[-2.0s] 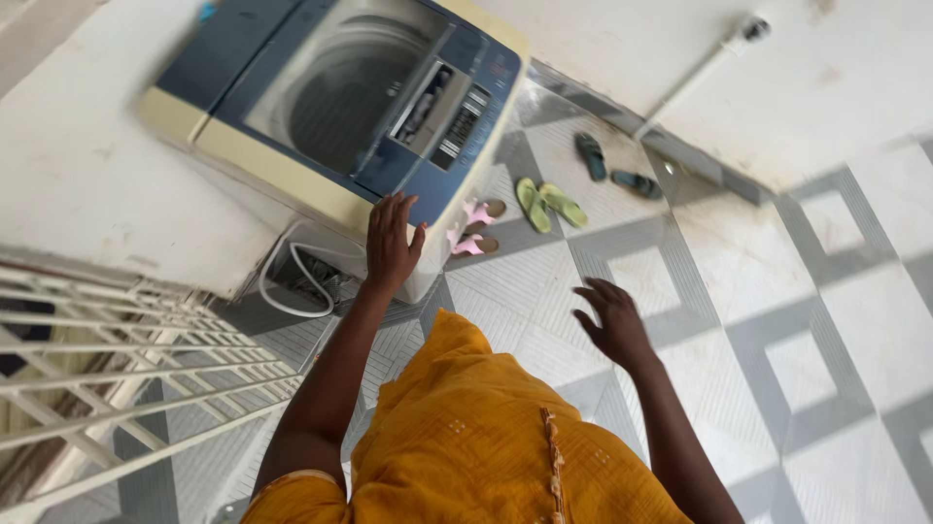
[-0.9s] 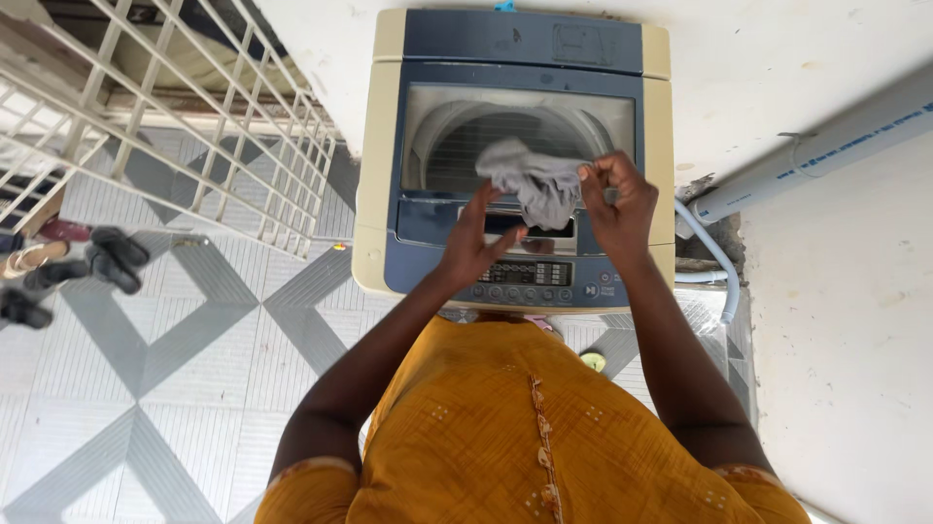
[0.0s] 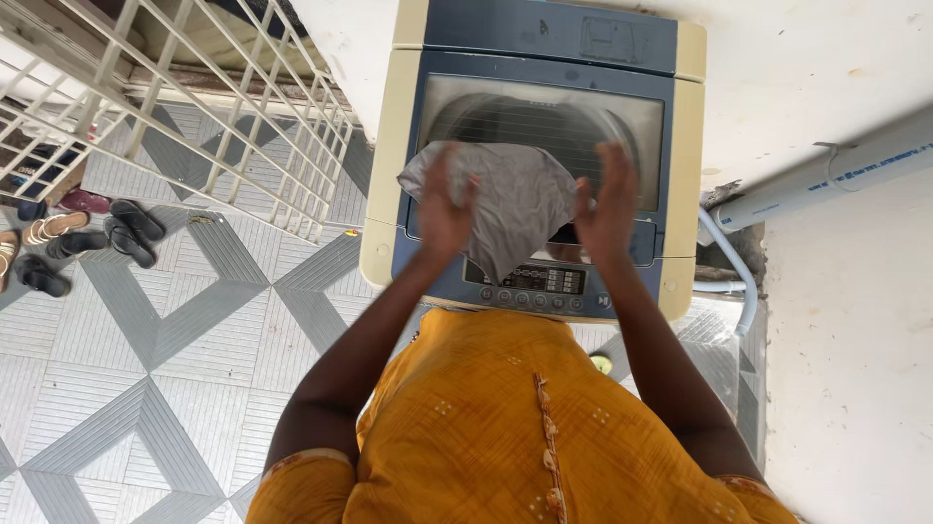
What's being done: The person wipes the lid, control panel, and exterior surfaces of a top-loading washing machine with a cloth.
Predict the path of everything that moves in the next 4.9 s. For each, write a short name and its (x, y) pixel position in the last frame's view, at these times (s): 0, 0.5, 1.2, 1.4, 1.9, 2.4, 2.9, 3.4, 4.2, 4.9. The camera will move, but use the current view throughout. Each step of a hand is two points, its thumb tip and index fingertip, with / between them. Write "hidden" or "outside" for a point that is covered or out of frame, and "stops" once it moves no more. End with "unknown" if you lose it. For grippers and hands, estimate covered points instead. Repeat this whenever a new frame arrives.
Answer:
grey cloth: (499, 201) (472, 190) (445, 174) (462, 195) (446, 180) (590, 227) (545, 232) (396, 202) (666, 233) (493, 218)
left hand: (477, 177)/(453, 147) (462, 231)/(431, 188) (453, 106)/(411, 76) (470, 155)/(438, 115) (470, 234)/(455, 194) (559, 254)/(579, 250) (494, 265)/(508, 262) (371, 240)/(372, 208) (649, 292)/(673, 252) (474, 272)/(492, 231)
right hand: (580, 176)/(601, 146) (467, 216)/(473, 173) (427, 113)/(420, 72) (466, 169)/(456, 128) (477, 205)/(467, 180) (629, 271)/(621, 256) (535, 277)/(523, 247) (404, 253)/(385, 219) (644, 292)/(667, 266) (497, 276)/(501, 231)

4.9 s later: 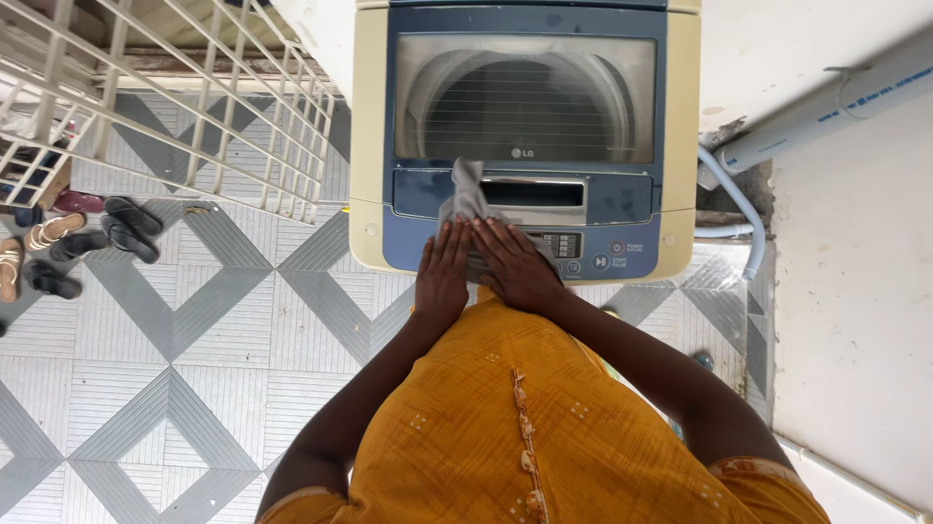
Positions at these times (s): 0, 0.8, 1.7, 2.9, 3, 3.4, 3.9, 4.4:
grey cloth: (469, 215) (382, 131) (407, 43) (676, 108) (679, 139) (658, 222) (515, 244) (429, 230)
left hand: (457, 270)/(470, 227) (379, 161)/(364, 117) (396, 29)/outside (429, 107)/(396, 66) (433, 105)/(400, 65) (443, 119)/(408, 74) (440, 136)/(407, 90) (430, 123)/(415, 93)
right hand: (480, 273)/(480, 227) (385, 163)/(374, 125) (399, 26)/outside (693, 140)/(710, 101) (698, 172)/(716, 133) (652, 278)/(665, 254) (487, 266)/(513, 221) (407, 226)/(398, 190)

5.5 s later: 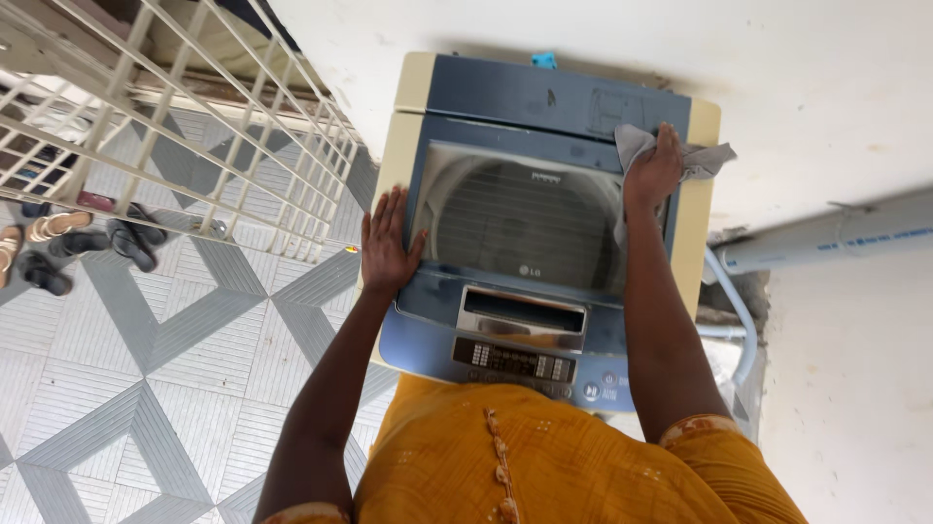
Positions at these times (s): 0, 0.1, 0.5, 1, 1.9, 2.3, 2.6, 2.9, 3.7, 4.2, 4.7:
grey cloth: (656, 157) (631, 132) (396, 121) (519, 98) (638, 331) (556, 335) (546, 376) (560, 309) (543, 341) (501, 314) (430, 313)
left hand: (422, 227)/(400, 188) (421, 230)/(397, 189) (411, 231)/(394, 189) (398, 235)/(382, 193) (414, 236)/(399, 202) (539, 358)/(537, 322) (514, 360)/(523, 346) (505, 281)/(524, 272) (541, 355)/(547, 311) (459, 294)/(468, 263) (380, 324)/(363, 288)
right hand: (660, 145)/(667, 121) (623, 116)/(628, 97) (383, 138)/(359, 137) (526, 86)/(531, 54) (651, 336)/(672, 303) (556, 345)/(591, 307) (583, 379)/(584, 338) (636, 316)/(657, 312) (543, 352)/(573, 321) (478, 300)/(480, 267) (384, 314)/(372, 284)

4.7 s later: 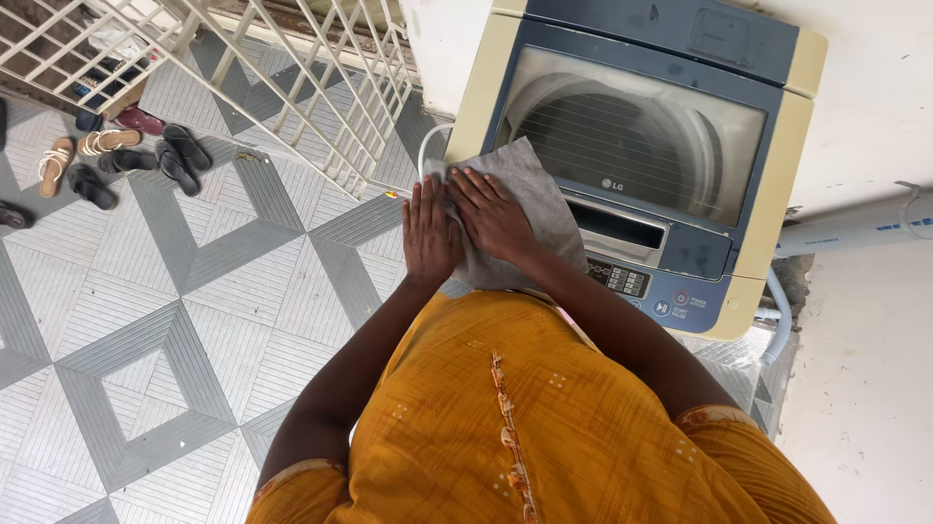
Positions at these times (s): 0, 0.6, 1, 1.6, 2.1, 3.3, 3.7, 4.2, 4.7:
grey cloth: (504, 218) (599, 226) (689, 271) (588, 237) (505, 230) (563, 211) (461, 206) (546, 220) (620, 238)
left hand: (453, 225)/(442, 186) (624, 253)/(646, 212) (709, 311)/(742, 277) (556, 246)/(567, 220) (447, 251)/(458, 238) (545, 240)/(558, 205) (455, 234)/(458, 206) (572, 230)/(571, 184) (630, 256)/(652, 222)
right hand: (460, 214)/(452, 182) (619, 238)/(639, 202) (706, 295)/(746, 277) (574, 227)/(591, 193) (476, 246)/(469, 210) (556, 226)/(567, 192) (459, 239)/(461, 200) (579, 236)/(598, 203) (623, 259)/(652, 232)

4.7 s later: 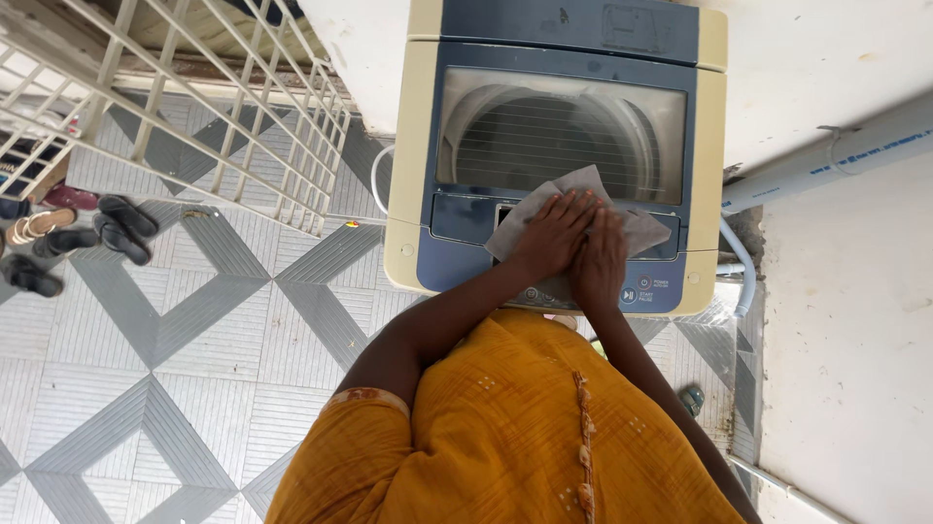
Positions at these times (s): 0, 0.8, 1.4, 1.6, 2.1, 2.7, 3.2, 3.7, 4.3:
grey cloth: (574, 221) (458, 220) (592, 212) (615, 218) (514, 197) (490, 246) (659, 261) (636, 101) (402, 86)
left hand: (587, 237)/(600, 201) (412, 224)/(400, 202) (621, 230)/(623, 193) (648, 246)/(661, 208) (488, 215)/(509, 185) (492, 268)/(501, 238) (698, 260)/(713, 221) (417, 184)/(376, 159) (401, 182)/(362, 163)
right hand: (581, 241)/(603, 211) (430, 227)/(421, 201) (624, 229)/(638, 203) (650, 243)/(667, 217) (512, 214)/(518, 185) (502, 286)/(490, 269) (665, 280)/(689, 249) (644, 103)/(671, 68) (377, 69)/(364, 46)

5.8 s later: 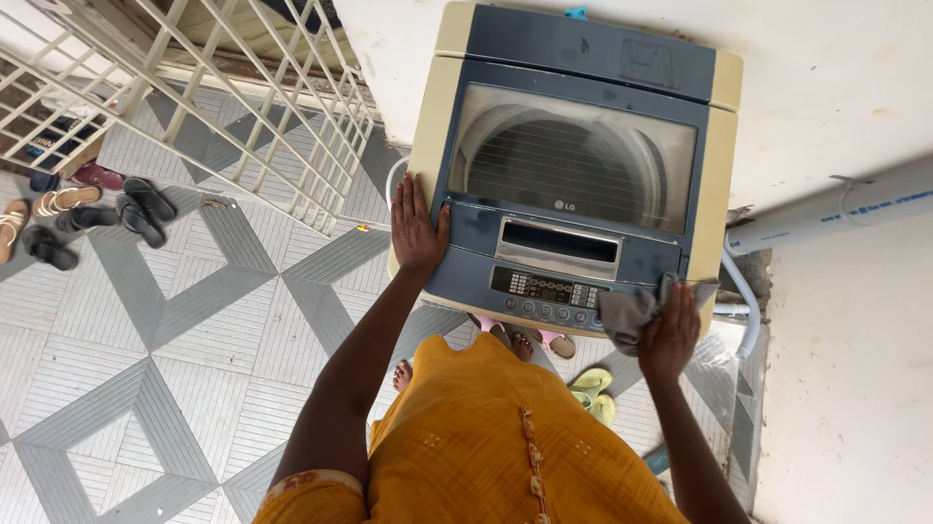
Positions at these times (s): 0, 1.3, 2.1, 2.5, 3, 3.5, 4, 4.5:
grey cloth: (644, 314) (463, 196) (568, 71) (679, 183) (579, 289) (442, 296) (550, 303) (540, 280)
left hand: (445, 206)/(413, 176) (449, 226)/(418, 184) (450, 225)/(430, 185) (463, 223)/(443, 181) (450, 279)/(443, 235) (446, 295)/(437, 255) (538, 306)/(540, 257) (509, 282)/(524, 274)
right hand: (662, 315)/(678, 286) (415, 168)/(411, 140) (590, 24)/(592, 22) (701, 192)/(701, 177) (599, 317)/(594, 297) (456, 295)/(442, 260) (564, 296)/(564, 280) (552, 302)/(562, 281)

